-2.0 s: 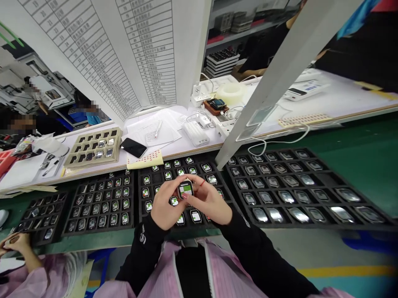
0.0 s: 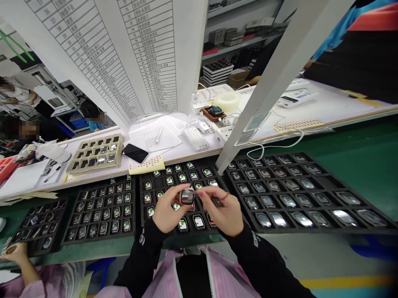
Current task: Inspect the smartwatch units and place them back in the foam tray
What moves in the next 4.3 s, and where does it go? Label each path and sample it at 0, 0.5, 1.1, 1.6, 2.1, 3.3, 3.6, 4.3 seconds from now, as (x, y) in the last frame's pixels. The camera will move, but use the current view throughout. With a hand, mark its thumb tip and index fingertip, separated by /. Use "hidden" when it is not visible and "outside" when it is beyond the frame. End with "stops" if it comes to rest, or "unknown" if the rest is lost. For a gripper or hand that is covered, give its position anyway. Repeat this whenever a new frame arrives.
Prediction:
square smartwatch unit: (187, 197) (158, 143) (157, 139) (154, 141) (175, 164) (196, 206) (197, 208) (190, 209)
clear protective film: (195, 192) (204, 191) (204, 193) (203, 194) (208, 195) (198, 204) hidden hidden
left hand: (190, 206)/(189, 185) (167, 150)/(158, 134) (166, 146)/(157, 126) (164, 148)/(156, 129) (183, 174)/(177, 152) (201, 217)/(196, 192) (208, 226)/(195, 193) (195, 220)/(188, 194)
right hand: (201, 192)/(198, 194) (212, 202)/(208, 197) (213, 204)/(207, 198) (209, 205)/(204, 200) (213, 197)/(208, 194) (202, 205)/(206, 211) (214, 202)/(205, 201) (196, 214)/(185, 201)

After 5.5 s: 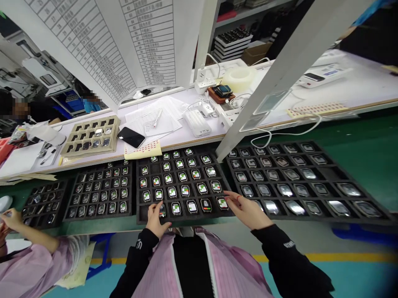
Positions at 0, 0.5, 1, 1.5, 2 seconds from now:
square smartwatch unit: (176, 209) (176, 209) (176, 209) (178, 209) (177, 196)
square smartwatch unit: (222, 203) (222, 203) (222, 202) (222, 202) (204, 191)
left hand: (167, 221)/(162, 202) (164, 207)/(161, 198) (172, 209)/(172, 202) (180, 217)/(178, 201) (184, 204)/(176, 191)
right hand: (226, 199)/(222, 195) (229, 199)/(226, 201) (226, 197)/(223, 200) (224, 196)/(222, 200) (205, 185)/(201, 187)

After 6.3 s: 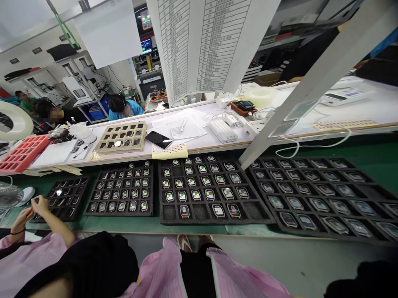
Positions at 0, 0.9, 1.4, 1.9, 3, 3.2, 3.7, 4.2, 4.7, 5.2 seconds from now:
square smartwatch unit: hidden hidden hidden hidden (214, 131) (208, 118) (219, 114) (226, 112) (228, 114) (229, 119)
square smartwatch unit: hidden hidden hidden (278, 186) (232, 129) (237, 114) (250, 109) (256, 108) (258, 109) (256, 113)

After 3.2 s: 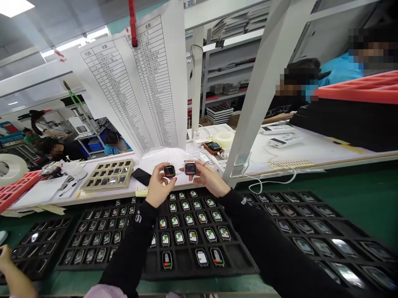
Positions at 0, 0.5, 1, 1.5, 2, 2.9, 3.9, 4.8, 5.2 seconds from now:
square smartwatch unit: (169, 171) (176, 168) (180, 168) (182, 169) (184, 172) (185, 187) (188, 238) (187, 259) (187, 259)
square smartwatch unit: (190, 168) (196, 166) (199, 166) (201, 166) (201, 169) (207, 169) (212, 181) (216, 209) (239, 249)
left hand: (177, 179)/(169, 165) (183, 176)/(176, 163) (187, 175)/(180, 162) (188, 175)/(182, 163) (186, 172)/(182, 166) (191, 190)/(186, 182) (193, 248)/(187, 231) (190, 271)/(188, 251) (190, 268)/(188, 249)
right hand: (194, 163)/(186, 163) (200, 160)/(191, 160) (203, 171)/(194, 160) (205, 175)/(195, 160) (207, 177)/(195, 162) (211, 175)/(201, 161) (213, 185)/(205, 174) (218, 212)/(209, 202) (238, 240)/(234, 240)

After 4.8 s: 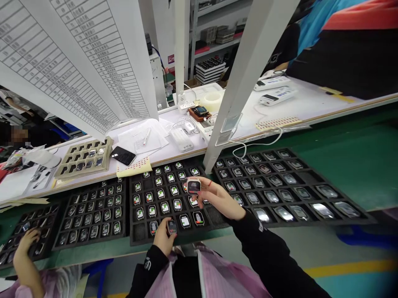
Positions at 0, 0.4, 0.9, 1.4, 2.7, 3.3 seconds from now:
square smartwatch unit: (194, 186) (216, 211) (214, 215) (214, 215) hidden hidden
square smartwatch unit: (185, 221) (185, 221) (185, 221) (185, 221) (171, 205) (169, 186)
square smartwatch unit: (140, 213) (140, 213) (140, 213) (141, 213) (142, 204) (149, 188)
left hand: (174, 236)/(172, 219) (173, 233)/(172, 218) (165, 220)/(164, 212) (145, 214)/(136, 208) (147, 210)/(142, 197) (147, 189)/(149, 181)
right hand: (196, 190)/(188, 179) (216, 205)/(212, 204) (210, 208)/(206, 208) (188, 217)/(189, 222) (172, 198)/(171, 201) (166, 185)/(165, 179)

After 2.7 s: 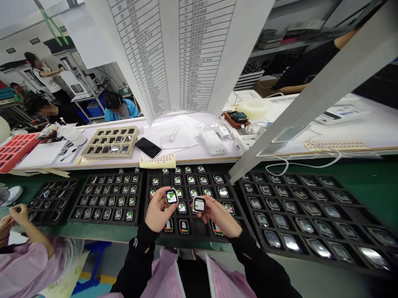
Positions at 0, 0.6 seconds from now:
square smartwatch unit: (199, 204) (212, 184)
square smartwatch unit: (171, 196) (191, 181)
left hand: (177, 204)/(170, 189) (189, 182)/(190, 174)
right hand: (204, 198)/(199, 200) (214, 182)/(205, 176)

